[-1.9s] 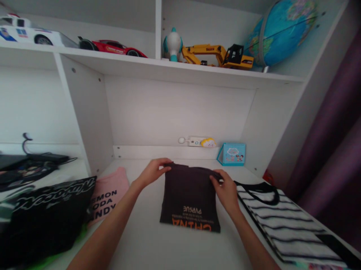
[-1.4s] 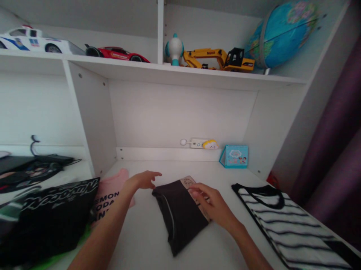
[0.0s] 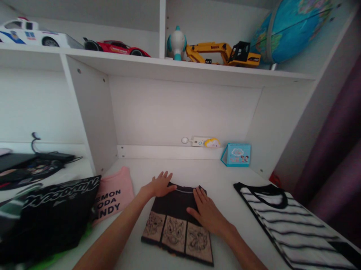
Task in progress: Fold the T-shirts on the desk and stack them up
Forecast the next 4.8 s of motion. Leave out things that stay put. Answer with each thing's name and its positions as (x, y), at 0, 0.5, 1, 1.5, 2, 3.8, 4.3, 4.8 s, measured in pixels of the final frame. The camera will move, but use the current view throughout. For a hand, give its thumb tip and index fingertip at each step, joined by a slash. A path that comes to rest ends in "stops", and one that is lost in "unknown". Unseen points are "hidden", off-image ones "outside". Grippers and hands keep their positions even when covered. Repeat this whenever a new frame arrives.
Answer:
black T-shirt with tan picture panels: (179, 219) (187, 211) (187, 203) (185, 205) (189, 209) hidden (293, 227) (293, 227)
pink T-shirt with black lettering: (113, 195) (113, 195) (113, 195) (113, 195) (113, 195) (113, 195) (119, 194) (103, 139)
left hand: (176, 188)/(172, 175) (188, 196)/(181, 179) (187, 197)/(186, 185) (176, 209)/(173, 193) (171, 199)/(169, 199) (155, 185)/(157, 181) (121, 183)/(119, 184) (115, 152)/(114, 145)
right hand: (188, 207)/(194, 189) (192, 204)/(195, 185) (185, 206)/(188, 187) (196, 216)/(196, 197) (205, 203)/(205, 202) unknown

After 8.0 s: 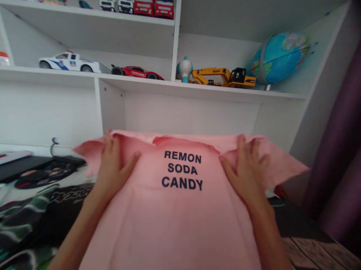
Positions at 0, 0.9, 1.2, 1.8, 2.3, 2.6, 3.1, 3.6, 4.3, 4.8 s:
pink T-shirt with black lettering: (179, 206) (183, 217) (182, 218) (198, 209) (188, 170) (193, 169) (186, 175) (188, 212) (184, 222) (182, 220)
left hand: (143, 159)/(129, 140) (166, 200)/(164, 186) (160, 196)/(161, 189) (158, 179)/(158, 177) (187, 203)/(186, 204) (147, 162)/(146, 167) (138, 126)/(136, 126) (132, 226)/(137, 228) (155, 180)/(155, 181) (162, 188)/(161, 180)
right hand: (222, 163)/(236, 143) (196, 194)/(200, 184) (183, 206)/(183, 194) (165, 192)/(166, 193) (190, 136)/(190, 127) (259, 101)/(259, 98) (233, 120)/(233, 123) (253, 223)/(252, 223) (213, 220)/(208, 209) (213, 222)/(208, 209)

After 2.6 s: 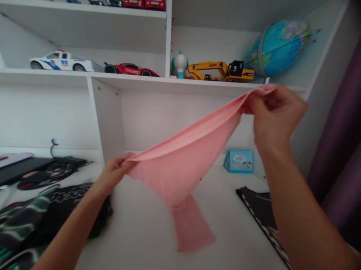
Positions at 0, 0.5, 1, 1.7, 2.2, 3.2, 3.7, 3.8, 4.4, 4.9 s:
pink T-shirt with black lettering: (183, 169) (180, 174) (185, 209) (182, 218) (181, 217) (171, 216) (178, 214) stops
left hand: (141, 162)/(141, 167) (132, 125)/(131, 125) (128, 224)/(134, 226) (153, 178)/(153, 179) (161, 185)/(160, 178) (156, 187)/(155, 179) stops
right hand: (252, 96)/(252, 92) (229, 116)/(230, 119) (248, 219)/(248, 219) (211, 216)/(206, 205) (210, 217)/(206, 205) (186, 187)/(188, 183) (222, 173)/(224, 169) (214, 176)/(217, 169) (183, 196)/(188, 184) outside/(134, 247)

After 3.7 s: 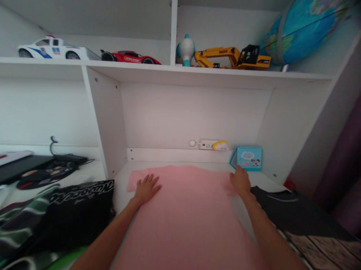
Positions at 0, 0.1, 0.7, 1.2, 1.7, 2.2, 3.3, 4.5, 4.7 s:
pink T-shirt with black lettering: (187, 216) (187, 216) (187, 216) (187, 216) (190, 218) (205, 219) (202, 216) (188, 217) (189, 219)
right hand: (231, 171)/(233, 166) (222, 174)/(225, 167) (190, 195)/(194, 182) outside/(140, 252) outside (191, 241)/(183, 224) unknown

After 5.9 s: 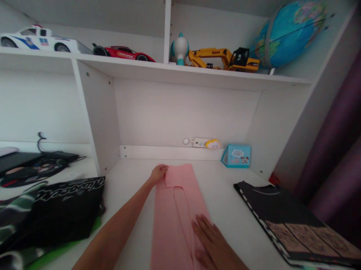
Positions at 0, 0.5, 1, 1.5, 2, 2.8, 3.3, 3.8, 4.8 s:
pink T-shirt with black lettering: (179, 212) (177, 211) (177, 211) (179, 208) (179, 208) (176, 213) (179, 215) (178, 211) (175, 206)
left hand: (167, 169)/(168, 169) (168, 172)/(169, 165) (177, 181)/(174, 172) (170, 180)/(169, 173) unknown
right hand: (198, 253)/(191, 225) (189, 264)/(188, 234) (199, 234)/(191, 225) (188, 168)/(186, 168) (188, 167)/(190, 165) (185, 219)/(186, 199) unknown

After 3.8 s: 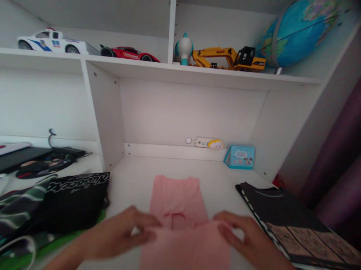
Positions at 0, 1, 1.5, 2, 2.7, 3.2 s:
pink T-shirt with black lettering: (178, 209) (176, 204) (180, 204) (185, 201) stops

